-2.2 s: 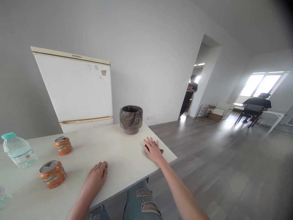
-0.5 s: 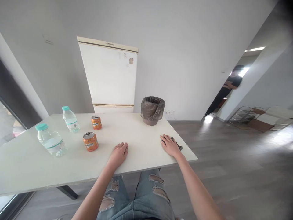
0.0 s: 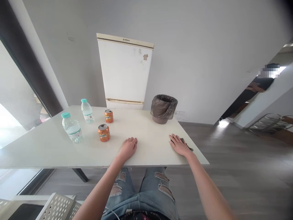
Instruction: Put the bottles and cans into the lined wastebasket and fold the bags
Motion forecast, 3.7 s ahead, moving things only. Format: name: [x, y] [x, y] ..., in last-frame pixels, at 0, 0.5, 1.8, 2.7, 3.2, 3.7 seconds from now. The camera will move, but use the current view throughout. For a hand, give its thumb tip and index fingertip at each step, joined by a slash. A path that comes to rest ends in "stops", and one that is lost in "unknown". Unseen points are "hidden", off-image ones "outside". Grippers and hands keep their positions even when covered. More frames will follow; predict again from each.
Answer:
small mauve wastebasket: [163, 113] [163, 113] [137, 124] [134, 122] stops
dark plastic bin liner: [163, 107] [163, 107] [136, 123] [134, 121] stops
left hand: [134, 144]/[136, 144] [135, 144]/[137, 145] [119, 143]/[119, 142] [120, 145]/[118, 147] stops
right hand: [170, 141]/[169, 136] [172, 122]/[170, 117] [138, 121]/[135, 120] outside outside unknown

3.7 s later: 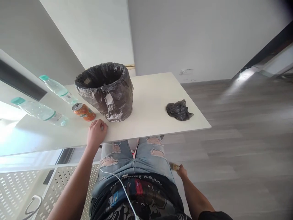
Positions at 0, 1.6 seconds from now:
left hand: [104, 124]/[103, 127] [133, 180]/[133, 162]

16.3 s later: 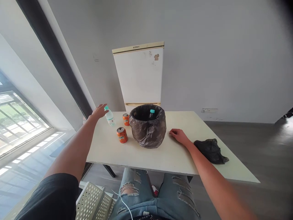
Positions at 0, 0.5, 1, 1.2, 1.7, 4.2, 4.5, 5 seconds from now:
clear water bottle with teal cap: [110, 117] [110, 104] [137, 93] [138, 104] [141, 111] [154, 125] stops
left hand: [110, 112]/[107, 105] [104, 98]/[105, 98] [135, 79]/[131, 79] [142, 93]/[139, 91] [144, 103]/[145, 102] [140, 138]/[133, 153] [133, 135]/[133, 143] [125, 131]/[118, 126]

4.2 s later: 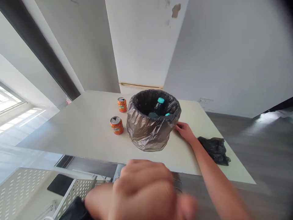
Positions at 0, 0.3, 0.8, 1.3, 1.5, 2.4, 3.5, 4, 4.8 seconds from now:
orange soda can: [117, 125] [117, 125] [116, 124] [117, 85] [147, 100] [142, 109] stops
orange soda can: [122, 105] [122, 105] [122, 105] hidden hidden [122, 104] [152, 106] [154, 106] [153, 103]
left hand: [164, 170]/[150, 198] [134, 135]/[134, 143] [120, 124]/[111, 116] [130, 87]/[118, 67] [156, 100]/[152, 88] [124, 105]/[124, 99] [154, 105]/[153, 98] [161, 98]/[162, 88] [132, 116]/[131, 119]
right hand: [173, 125]/[173, 128] [173, 123]/[175, 130] [173, 125]/[175, 130] [174, 124]/[175, 130] [174, 124]/[176, 130] [173, 124]/[176, 130] [173, 124]/[176, 130] [174, 124]/[176, 129] [178, 112]/[167, 120]

